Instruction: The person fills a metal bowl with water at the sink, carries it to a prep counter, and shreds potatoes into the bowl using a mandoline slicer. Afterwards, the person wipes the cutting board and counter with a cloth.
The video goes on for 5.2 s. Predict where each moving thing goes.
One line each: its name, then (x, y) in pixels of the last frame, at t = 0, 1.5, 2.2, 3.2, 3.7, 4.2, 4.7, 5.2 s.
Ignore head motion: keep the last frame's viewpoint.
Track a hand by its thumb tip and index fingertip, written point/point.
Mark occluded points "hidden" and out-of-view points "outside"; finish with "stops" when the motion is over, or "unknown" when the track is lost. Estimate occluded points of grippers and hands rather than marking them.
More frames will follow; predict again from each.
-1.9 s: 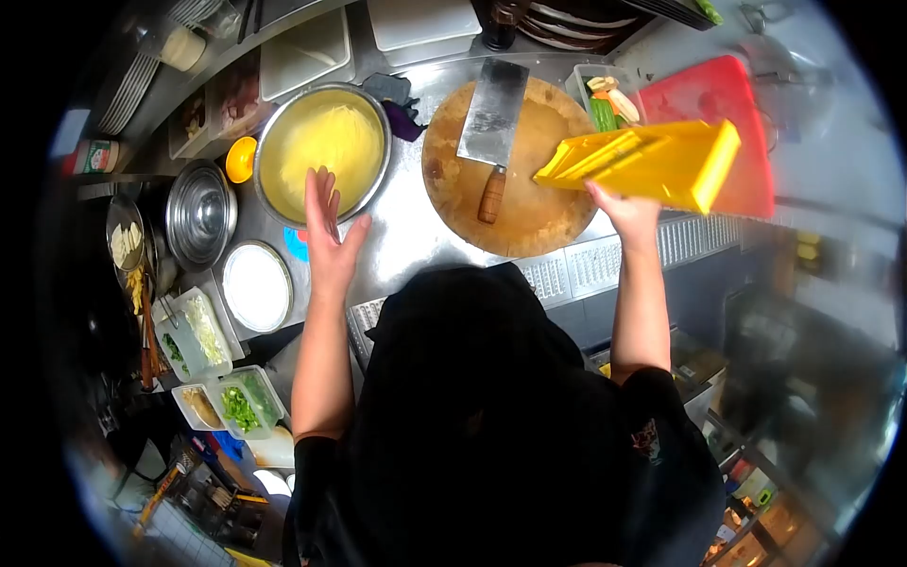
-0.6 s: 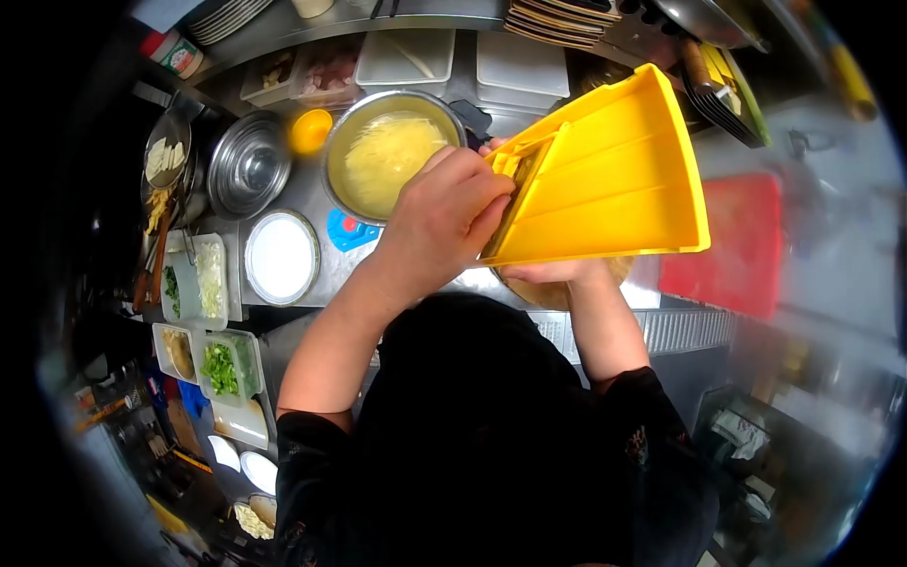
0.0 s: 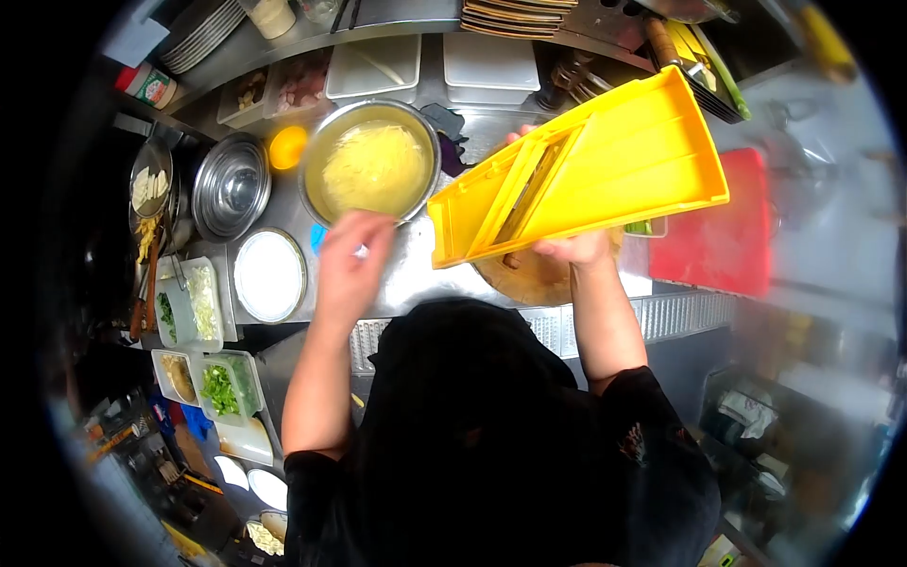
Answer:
yellow mandoline slicer: (574, 173) (281, 194) (285, 174) (269, 175) (288, 171) (283, 169) (296, 179) (410, 158)
left hand: (377, 237)/(377, 230) (254, 264)/(265, 237) (249, 227)/(249, 216) (220, 177)/(230, 175) (240, 151)/(254, 152) (239, 150)/(251, 159) (252, 195)/(256, 190) (364, 259)/(373, 247)
right hand: (532, 249)/(550, 128) (345, 132)/(344, 150) (383, 140)/(386, 161) (326, 130)/(319, 155) (211, 112)/(253, 124) (352, 84)/(372, 89) (413, 142)/(417, 153) (422, 218)/(403, 205)

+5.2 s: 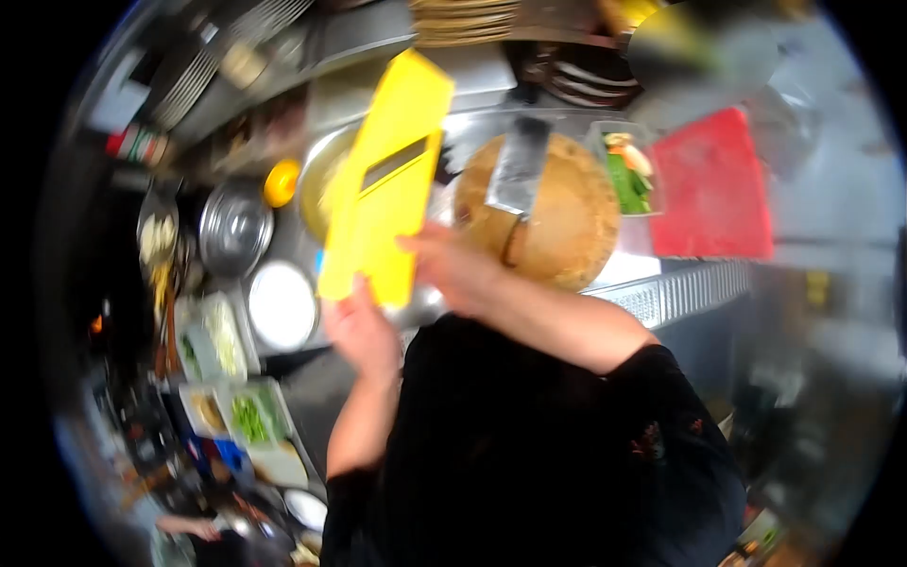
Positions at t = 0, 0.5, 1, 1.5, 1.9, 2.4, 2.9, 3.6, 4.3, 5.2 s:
yellow mandoline slicer: (385, 177) (503, 182) (543, 188) (567, 189) (643, 181) (731, 91) (697, 46) (700, 62) stops
blue slicer hand guard with red knob: (320, 262) (350, 265) (384, 301) (588, 131) (662, 111) (725, 50) hidden hidden hidden (666, 2)
metal bowl of shredded potato: (340, 184) (340, 184) (340, 184) (340, 184) (340, 184) (359, 192) (359, 212) (298, 348) (263, 330) (262, 319)
left hand: (355, 277)/(363, 265) (341, 275)/(326, 254) (391, 308)/(370, 289) (607, 131)/(553, 121) (648, 133)/(598, 88) (367, 248)/(363, 256) (374, 261)/(369, 253) (330, 394)/(321, 384) (290, 376)/(284, 368) (283, 366)/(299, 355)
right hand: (401, 232)/(385, 222) (537, 227)/(529, 208) (598, 239)/(594, 216) (623, 258)/(626, 230) (695, 240)/(690, 214) (767, 142)/(754, 134) (744, 78)/(740, 71) (338, 229)/(340, 218) (293, 207)/(295, 217) (354, 246)/(345, 229)

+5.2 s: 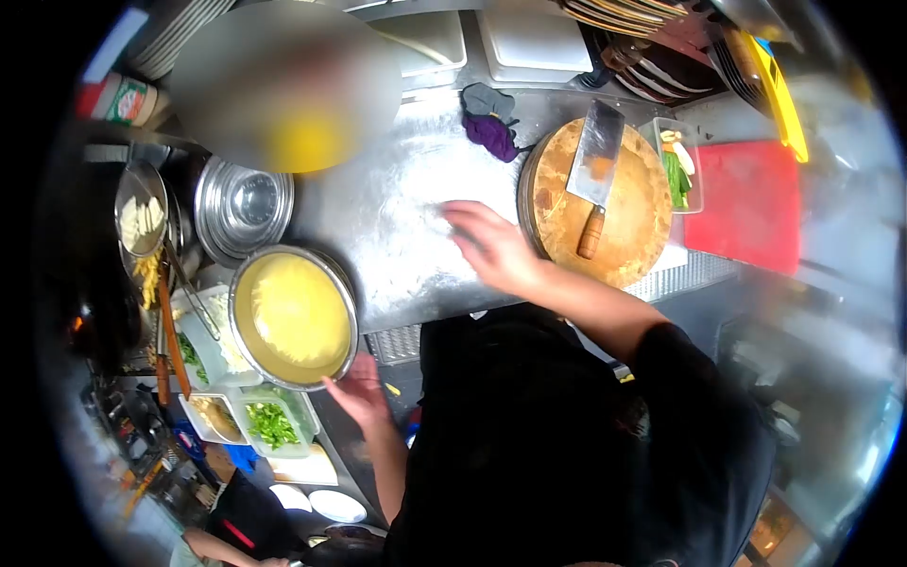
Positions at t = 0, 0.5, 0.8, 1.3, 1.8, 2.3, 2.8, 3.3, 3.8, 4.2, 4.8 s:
purple and gray cloth: (489, 122) (489, 122) (494, 128) (400, 145) (400, 136) (443, 117) (375, 126) (523, 99) (480, 164) (484, 247) (474, 263)
cleaver with wooden handle: (595, 163) (595, 163) (595, 163) (595, 163) (595, 163) (595, 163) (595, 163) (595, 163) (595, 163) (591, 163) (626, 159)
left hand: (327, 373)/(340, 354) (501, 162)/(499, 132) (494, 136)/(492, 121) (380, 106)/(372, 108) (443, 104)/(431, 89) (486, 118)/(476, 95) (393, 115)/(376, 121) (540, 107)/(537, 95) (492, 181)/(506, 164) (506, 264)/(509, 244) (490, 289)/(491, 259)
right hand: (455, 240)/(445, 218) (681, 261)/(688, 246) (685, 277)/(690, 262) (673, 269)/(677, 254) (664, 276)/(665, 265) (665, 283)/(665, 272) (668, 285)/(668, 275) (672, 294)/(672, 285) (669, 295)/(671, 284) (599, 233)/(618, 205) (642, 240)/(644, 234)

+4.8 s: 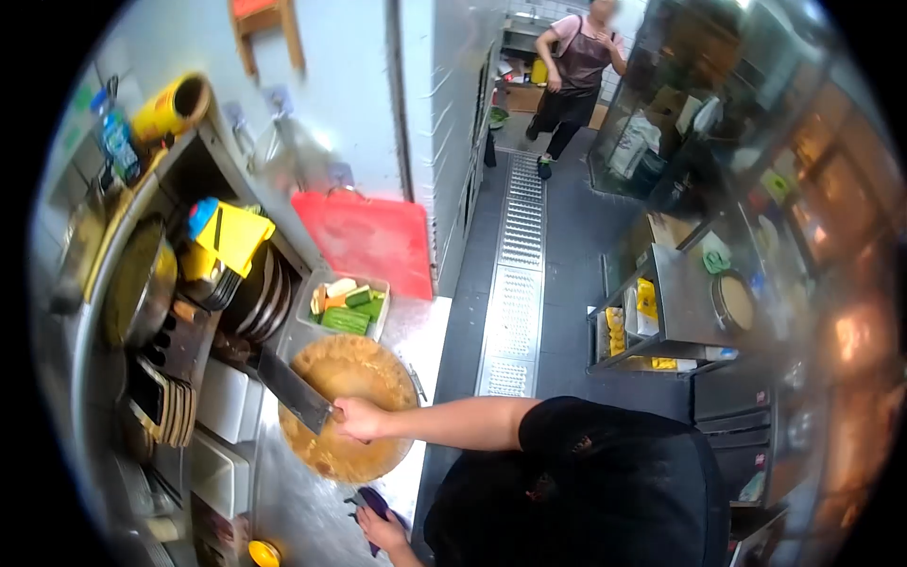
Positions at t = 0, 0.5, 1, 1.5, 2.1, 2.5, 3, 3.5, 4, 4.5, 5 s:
purple and gray cloth: (373, 510) (370, 515) (333, 500) (369, 337) (334, 466) (347, 399) (302, 452) outside (340, 563) (332, 497) (364, 499)
cleaver with wooden handle: (298, 394) (355, 369) (454, 331) (490, 298) (460, 307) (445, 317) (393, 353) (332, 389) (337, 396) stops
left hand: (389, 513)/(365, 505) (381, 523)/(367, 514) (337, 499)/(317, 497) (381, 351)/(373, 333) (325, 471)/(313, 466) (353, 381)/(340, 371) (313, 466)/(301, 461) outside (342, 561)/(344, 566) (337, 492)/(329, 482) (370, 507)/(350, 495)
right hand: (340, 426)/(340, 418) (415, 422)/(410, 404) (518, 377)/(511, 359) (542, 340)/(537, 325) (523, 339)/(516, 324) (509, 349)/(500, 332) (466, 375)/(453, 359) (381, 398)/(375, 386) (395, 418)/(382, 410) (460, 465)/(446, 461) (422, 476)/(406, 462)

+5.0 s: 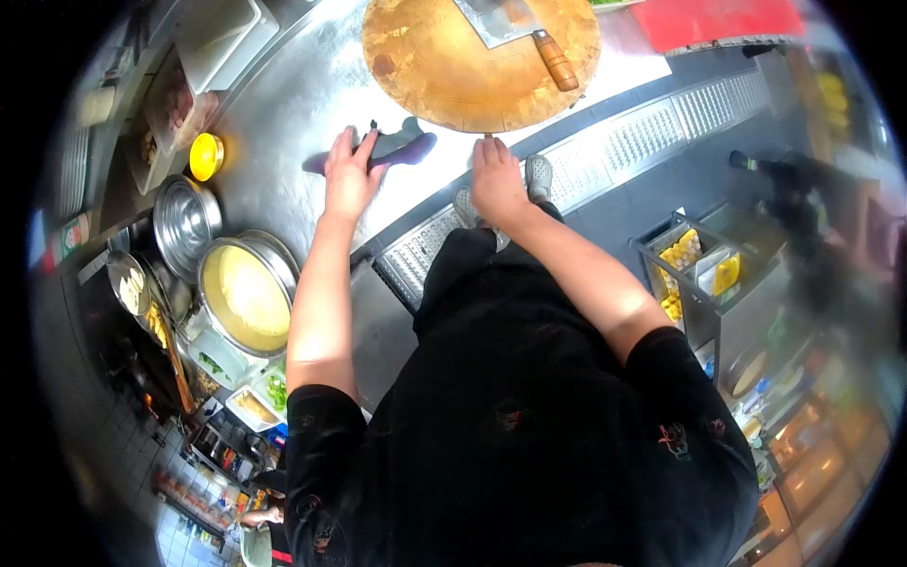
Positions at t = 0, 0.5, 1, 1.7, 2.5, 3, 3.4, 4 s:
purple and gray cloth: (385, 147) (388, 147) (382, 160) (327, 228) (405, 375) (409, 313) (342, 196) (293, 83)
left hand: (383, 163)/(374, 131) (383, 166)/(391, 134) (411, 171)/(385, 140) (337, 235)/(312, 224) (401, 393)/(397, 395) (400, 336)/(392, 323) (348, 204)/(303, 212) (312, 85)/(287, 74)
right hand: (482, 176)/(479, 146) (439, 168)/(417, 144) (430, 195)/(417, 176) (517, 206)/(501, 194) (626, 225)/(616, 214) (657, 235)/(651, 224) (662, 244)/(658, 232) (655, 283)/(653, 272)

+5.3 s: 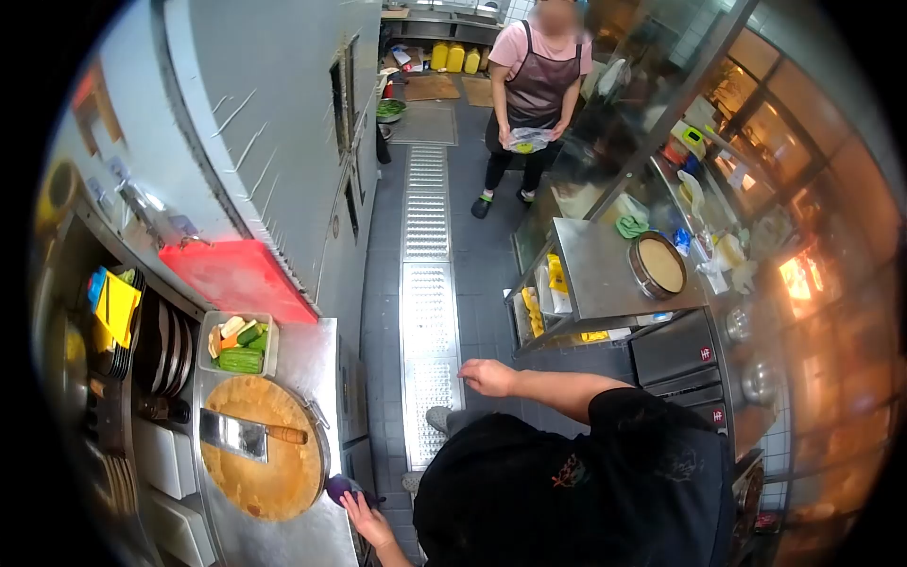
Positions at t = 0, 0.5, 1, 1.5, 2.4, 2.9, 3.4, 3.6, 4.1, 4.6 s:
purple and gray cloth: (343, 490) (407, 389) (311, 354) (344, 392) (279, 552) stops
left hand: (370, 512)/(360, 495) (412, 406)/(392, 385) (404, 513)/(390, 514) (490, 557)/(490, 560) outside (526, 525)/(530, 523) outside outside outside outside
right hand: (470, 383)/(461, 377) (411, 407)/(389, 372) (309, 365)/(296, 336) (346, 402)/(325, 403) outside outside outside outside outside outside

